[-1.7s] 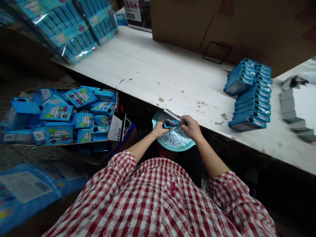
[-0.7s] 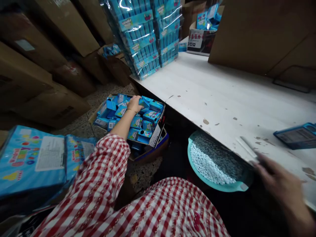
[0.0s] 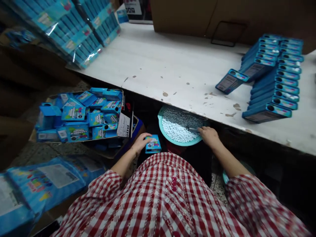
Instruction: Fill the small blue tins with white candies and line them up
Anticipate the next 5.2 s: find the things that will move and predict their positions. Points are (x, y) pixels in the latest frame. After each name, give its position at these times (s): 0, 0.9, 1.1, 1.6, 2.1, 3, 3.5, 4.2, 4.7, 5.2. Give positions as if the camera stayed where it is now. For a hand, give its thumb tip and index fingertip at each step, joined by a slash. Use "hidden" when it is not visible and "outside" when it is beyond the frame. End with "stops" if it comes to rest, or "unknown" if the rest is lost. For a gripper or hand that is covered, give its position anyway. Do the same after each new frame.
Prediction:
metal scoop: (194, 130) (185, 121) (188, 119) (188, 118) (186, 118) (184, 118) (193, 123) (184, 125) (187, 119) (186, 117)
small blue tin: (153, 144) (159, 126) (171, 120) (179, 121) (175, 122) (176, 120) (174, 118) (171, 117) (173, 116) (178, 119)
left hand: (152, 138)/(152, 135) (160, 132)/(159, 124) (173, 124)/(172, 117) (178, 125)/(179, 118) (175, 123)/(173, 119) (176, 123)/(177, 116) (174, 123)/(173, 116) (172, 121)/(170, 114) (173, 121)/(173, 114) (176, 122)/(177, 116)
right hand: (198, 133)/(196, 130) (193, 127)/(190, 122) (197, 124)/(194, 119) (195, 121)/(196, 122) unknown

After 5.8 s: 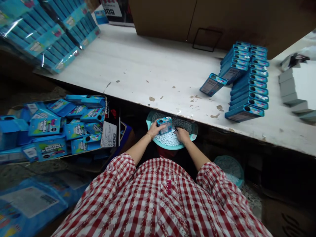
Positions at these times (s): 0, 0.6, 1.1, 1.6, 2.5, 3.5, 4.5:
metal scoop: (175, 130) (174, 122) (176, 122) (175, 130) (171, 122) (175, 123) (206, 84)
small blue tin: (164, 125) (161, 122) (163, 122) (162, 125) (165, 124) (163, 125) (206, 92)
left hand: (165, 126)/(163, 120) (162, 126)/(160, 119) (163, 126)/(162, 119) (163, 125)/(161, 121) (164, 128)/(164, 120) (165, 128)/(165, 121) (132, 109)/(128, 103)
right hand: (175, 131)/(175, 129) (183, 128)/(181, 123) (185, 127)/(185, 124) (175, 132)/(174, 129) (178, 125)/(179, 125) (184, 126)/(182, 122) (213, 91)/(213, 86)

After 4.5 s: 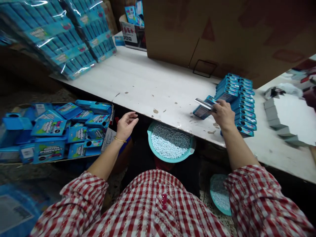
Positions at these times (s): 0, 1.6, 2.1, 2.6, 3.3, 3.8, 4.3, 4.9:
metal scoop: (204, 104) (180, 135) (184, 146) (180, 142) (174, 136) (178, 134) (176, 134) (174, 135)
small blue tin: (204, 111) hidden (224, 106) stops
small blue tin: (94, 146) (91, 146) (113, 139) (162, 141) (166, 136) (164, 134) (165, 137) (164, 135)
left hand: (138, 119)/(135, 113) (98, 147)/(96, 139) (108, 136)/(109, 131) (161, 135)/(160, 134) (166, 139)/(166, 133) (163, 138)/(162, 132) (163, 135)/(160, 132) (163, 138)/(162, 132)
right hand: (210, 110)/(210, 106) (184, 143)/(182, 140) (190, 150)/(189, 146) unknown

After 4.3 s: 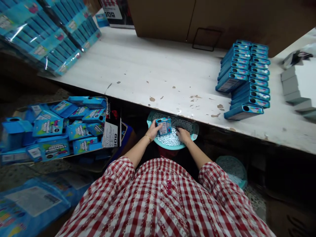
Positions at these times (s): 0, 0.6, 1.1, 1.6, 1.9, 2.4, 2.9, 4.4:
metal scoop: (176, 121) (174, 123) (173, 121) (173, 125) (173, 127) (173, 122) (175, 121) (170, 122)
small blue tin: (164, 126) (164, 122) (166, 122) (164, 126) (156, 122) (165, 123) stops
left hand: (162, 124)/(160, 120) (163, 127)/(161, 120) (164, 127)/(163, 121) (163, 124)/(160, 121) (155, 125)/(153, 119) (163, 127)/(163, 120) stops

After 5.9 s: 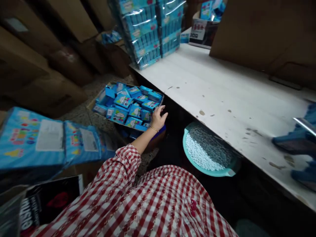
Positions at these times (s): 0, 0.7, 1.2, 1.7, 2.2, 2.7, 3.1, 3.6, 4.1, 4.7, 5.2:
metal scoop: (223, 142) (243, 154) (215, 157) (210, 151) (215, 146) (218, 145) (226, 152) (209, 152) (215, 144) (221, 145) (206, 151)
small blue tin: (233, 140) (299, 143) stops
small blue tin: (123, 101) (135, 107) (174, 133) (172, 165) (194, 143) (203, 144) (198, 139) (198, 140) (200, 141) (202, 142) (203, 144)
left hand: (167, 114)/(165, 106) (137, 110)/(135, 102) (171, 135)/(171, 127) (167, 170)/(174, 162) (194, 154)/(195, 134) (201, 153)/(207, 136) (198, 149)/(197, 130) (201, 149)/(198, 132) (200, 150)/(203, 133) (200, 150)/(203, 134) (204, 152)/(201, 135)

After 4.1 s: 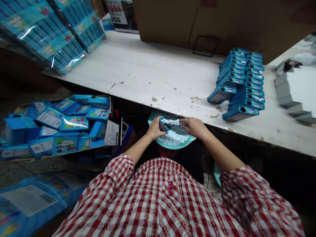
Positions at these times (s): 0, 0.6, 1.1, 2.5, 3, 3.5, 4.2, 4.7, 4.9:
metal scoop: (173, 122) (177, 121) (174, 130) (176, 131) (175, 127) (171, 123) (178, 122) (174, 130) (174, 125)
small blue tin: (162, 126) (165, 126) (166, 127) (164, 126) (158, 124) (165, 128) (163, 127) (156, 127) (156, 125)
left hand: (166, 133)/(163, 117) (166, 133)/(162, 118) (170, 133)/(163, 120) (168, 133)/(161, 119) (162, 133)/(155, 117) (167, 135)/(165, 120) (166, 134)/(161, 119) (161, 133)/(153, 119) (161, 132)/(153, 118)
right hand: (182, 126)/(179, 122) (186, 125)/(184, 123) (173, 132)/(173, 129) (180, 134)/(179, 132) (182, 132)/(180, 127) (179, 126)/(178, 122) (187, 127)/(185, 123) (175, 131)/(175, 128) (180, 131)/(179, 126)

